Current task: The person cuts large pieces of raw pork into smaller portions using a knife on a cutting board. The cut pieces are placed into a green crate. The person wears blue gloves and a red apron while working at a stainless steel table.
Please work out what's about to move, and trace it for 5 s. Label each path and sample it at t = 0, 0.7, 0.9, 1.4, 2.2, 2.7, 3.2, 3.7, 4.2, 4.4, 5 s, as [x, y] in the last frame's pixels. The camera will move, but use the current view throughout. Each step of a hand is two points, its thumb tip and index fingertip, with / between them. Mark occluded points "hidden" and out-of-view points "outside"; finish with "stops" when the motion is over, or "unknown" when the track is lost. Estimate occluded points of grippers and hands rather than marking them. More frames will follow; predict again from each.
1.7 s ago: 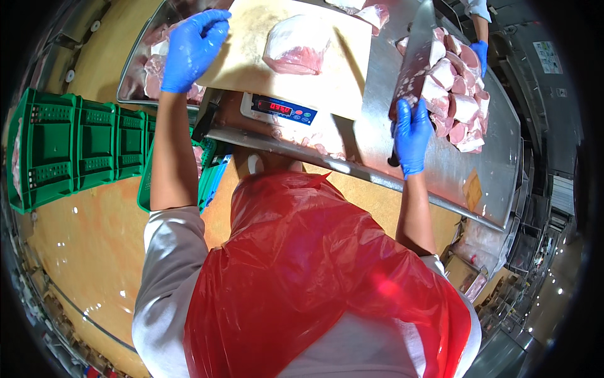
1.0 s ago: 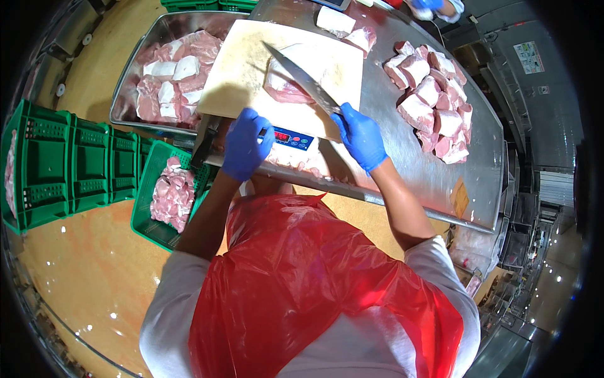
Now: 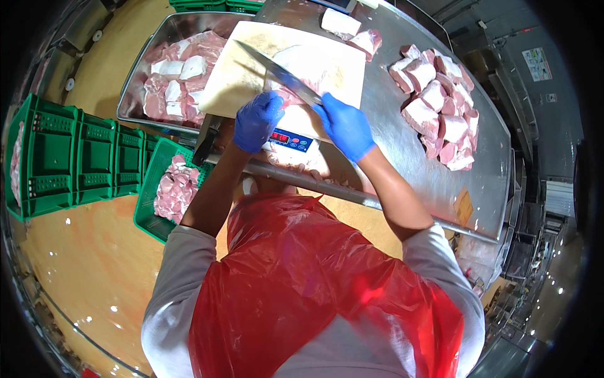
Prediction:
large black-handled knife: [291, 81] [347, 110] [278, 95] [388, 105] [300, 26] [398, 95] [415, 201] [409, 250] [421, 230] [433, 211] [358, 120]
fat-capped pork chunk: [298, 74] [294, 76] [294, 76] [294, 76] [235, 35] hidden hidden hidden hidden hidden hidden
fat-capped pork loin piece: hidden hidden hidden hidden hidden hidden [465, 125] [458, 126] [435, 144] [387, 96] [308, 103]
long pork trimming strip: [286, 97] [255, 125] [256, 118] [152, 176] hidden hidden hidden hidden hidden hidden hidden
left hand: [281, 109]/[282, 101] [232, 161]/[226, 154] [234, 146]/[231, 139] [152, 187]/[147, 182] [172, 247]/[169, 240] [176, 169]/[175, 159] [378, 154]/[388, 143] [440, 128]/[452, 108] [417, 137]/[420, 123] [367, 84]/[351, 78] [290, 130]/[279, 117]
right hand: [317, 109]/[324, 106] [384, 135]/[387, 130] [316, 115]/[319, 110] [393, 131]/[395, 127] [315, 19]/[305, 15] [390, 119]/[382, 119] [400, 211]/[395, 211] [399, 254]/[395, 254] [412, 238]/[409, 237] [421, 221]/[419, 220] [358, 158]/[361, 157]

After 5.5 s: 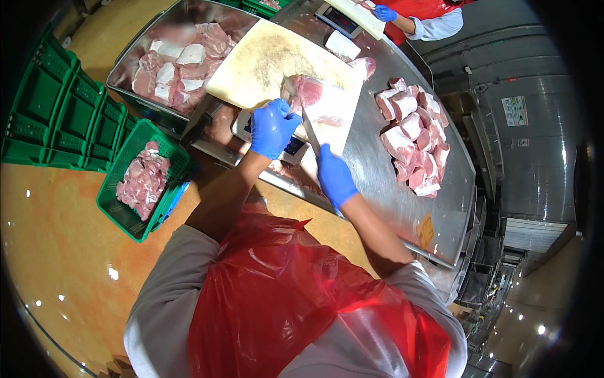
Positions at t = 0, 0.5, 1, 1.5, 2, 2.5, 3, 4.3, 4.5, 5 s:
large black-handled knife: [311, 132] [307, 89] [328, 182] [366, 105] [308, 89] [329, 154] [297, 108] [382, 173] [362, 179] [273, 82]
small pork trimming: [293, 107] [283, 106] [181, 114] hidden hidden hidden hidden hidden hidden hidden
thin pork trimming: hidden hidden hidden hidden [289, 102] [277, 114] [279, 113] hidden hidden hidden
left hand: [293, 113]/[285, 114] [289, 115]/[276, 105] [171, 119]/[170, 114] [286, 80]/[299, 66] [287, 103]/[289, 95] [257, 111]/[256, 113] [281, 117]/[278, 109] [286, 120]/[316, 112] [257, 120]/[270, 108] [270, 124]/[269, 124]
right hand: [322, 160]/[324, 151] [313, 144]/[320, 134] [346, 213]/[351, 208] [356, 109]/[353, 106] [314, 129]/[322, 125] [359, 186]/[360, 176] [323, 140]/[322, 132] [368, 198]/[368, 199] [352, 202]/[355, 203] [291, 135]/[297, 125]

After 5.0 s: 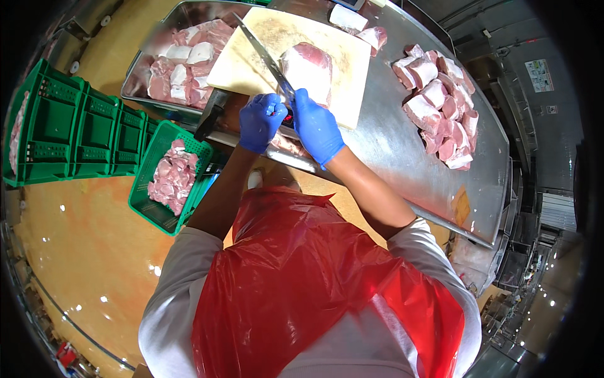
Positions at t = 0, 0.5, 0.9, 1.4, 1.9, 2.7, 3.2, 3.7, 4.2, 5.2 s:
large black-handled knife: [271, 64] [350, 137] [372, 80] [332, 95] [286, 86] [302, 9] [387, 71] [409, 199] [410, 247] [397, 137]
fat-capped pork loin piece: [307, 75] [308, 77] [305, 75] [300, 64] [302, 64] [266, 28] hidden hidden hidden hidden
tapered pork piece: [423, 114] [423, 114] [423, 114] [423, 114] [423, 114] [423, 114] [423, 114] [423, 114] [427, 122] [304, 59]
small pork trimming: [281, 98] [202, 125] hidden hidden hidden hidden hidden hidden hidden hidden
left hand: [278, 106]/[276, 106] [196, 135]/[193, 132] [312, 90]/[294, 60] [278, 83]/[269, 77] [275, 90]/[271, 95] [168, 187]/[162, 177] [196, 167]/[196, 163] [395, 163]/[399, 158] [412, 120]/[428, 105] [295, 74]/[318, 69]
right hand: [298, 113]/[302, 103] [380, 174]/[384, 165] [362, 121]/[367, 118] [344, 138]/[351, 133] [324, 106]/[321, 97] [297, 18]/[294, 13] [380, 90]/[378, 89] [396, 209]/[391, 209] [401, 251]/[397, 250] [391, 162]/[389, 163]

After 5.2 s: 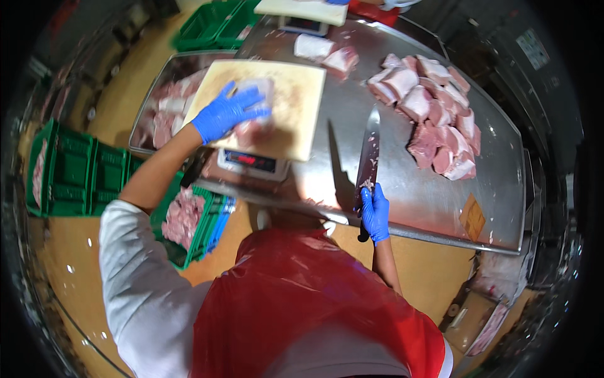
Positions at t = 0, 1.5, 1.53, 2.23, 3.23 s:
large black-handled knife: [368, 161] [263, 118] [257, 122] [355, 111] [211, 109]
tapered pork piece: [251, 106] [261, 108] stops
lean pork trimming: hidden [263, 137] [263, 139] [166, 212] hidden
left hand: [243, 123]/[263, 112] [269, 154]/[266, 149] [266, 158]/[263, 153] [167, 219]/[162, 208] [242, 141]/[241, 144]
right hand: [364, 190]/[364, 190] [296, 138]/[299, 132] [291, 138]/[293, 132] [366, 137]/[369, 136] [238, 135]/[245, 127]

